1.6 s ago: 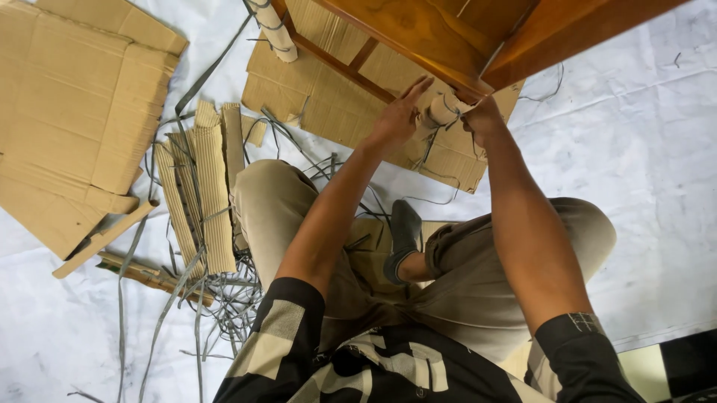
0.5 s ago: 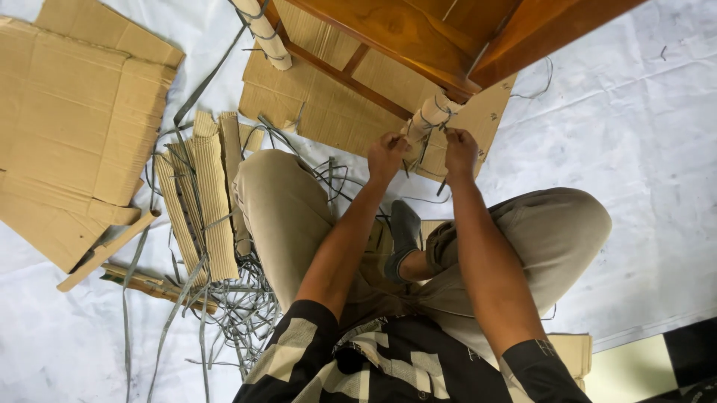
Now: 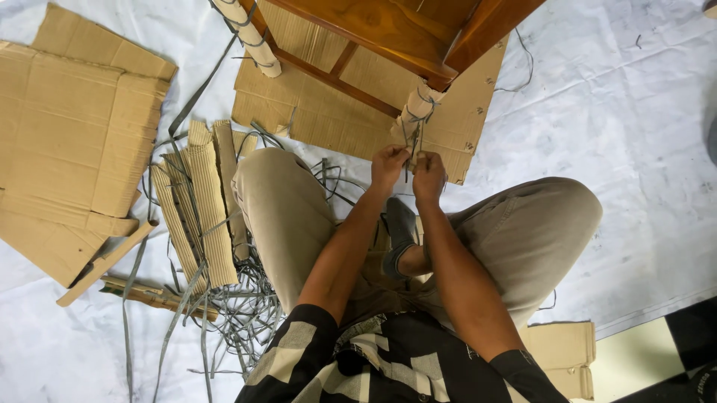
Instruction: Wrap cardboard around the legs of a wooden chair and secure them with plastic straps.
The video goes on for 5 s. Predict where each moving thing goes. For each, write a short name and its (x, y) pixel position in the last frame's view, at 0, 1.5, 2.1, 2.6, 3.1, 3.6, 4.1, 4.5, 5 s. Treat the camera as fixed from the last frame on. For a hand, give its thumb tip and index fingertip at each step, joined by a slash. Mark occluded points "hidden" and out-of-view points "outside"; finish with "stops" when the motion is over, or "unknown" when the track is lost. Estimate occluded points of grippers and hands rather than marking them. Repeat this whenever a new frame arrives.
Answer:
left hand: (411, 149)/(410, 150) (411, 169)/(410, 161) (402, 155)/(399, 157) (399, 142)/(405, 149) (406, 158)/(410, 149) (391, 152)/(391, 151) (373, 141)/(373, 144) (370, 142)/(370, 145) (387, 160)/(394, 157)
right hand: (424, 153)/(420, 155) (416, 156)/(414, 153) (410, 160)/(406, 158) (412, 153)/(410, 156) (412, 155)/(411, 158) (428, 151)/(426, 150) (444, 131)/(447, 135) (447, 131)/(450, 136) (423, 149)/(416, 136)

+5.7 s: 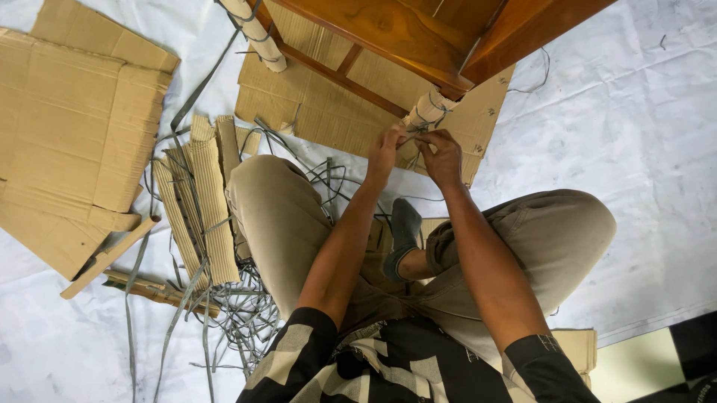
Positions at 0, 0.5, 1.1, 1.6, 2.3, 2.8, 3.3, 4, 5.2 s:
left hand: (400, 134)/(406, 136) (403, 128)/(406, 134) (419, 131)/(419, 142) (417, 138)/(415, 131) (411, 133)/(412, 136) (402, 123)/(404, 125) (410, 127)/(407, 123) (420, 135)/(418, 133) (407, 166)/(410, 145)
right hand: (419, 142)/(416, 137) (420, 141)/(419, 137) (425, 138)/(425, 133) (425, 141)/(418, 137) (424, 142)/(425, 139) (437, 140)/(437, 140) (427, 144)/(427, 144) (424, 144)/(424, 144) (422, 151)/(426, 148)

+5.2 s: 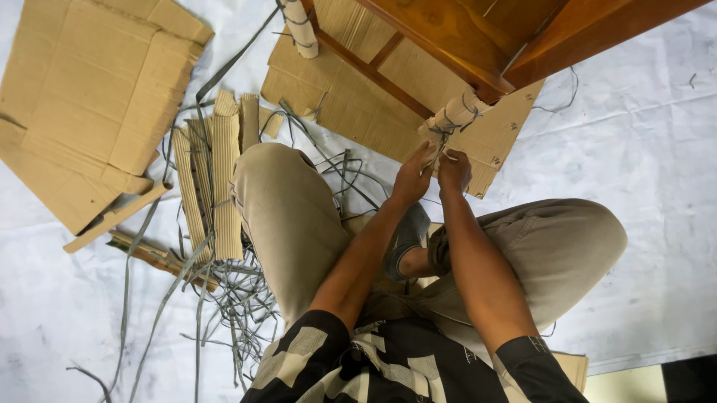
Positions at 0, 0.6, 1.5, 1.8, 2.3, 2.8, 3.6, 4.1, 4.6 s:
grey plastic strap: (441, 137) (423, 132) (429, 123) stops
grey plastic strap: hidden hidden (321, 182) (321, 179) (354, 181) (377, 176) (408, 176) (459, 161) (460, 135)
left hand: (430, 168)/(437, 146) (380, 187)/(380, 179) (328, 202)/(328, 194) (334, 203)/(332, 199) (348, 190)/(357, 190) (381, 187)/(375, 186) (406, 187)/(407, 187) (410, 154)/(408, 145) (408, 119)/(413, 99)
right hand: (444, 155)/(448, 152) (414, 151)/(420, 136) (365, 172)/(367, 167) (360, 180)/(360, 174) (357, 174)/(359, 174) (375, 168)/(378, 164) (408, 164)/(410, 163) (475, 145)/(467, 150) (451, 103)/(455, 94)

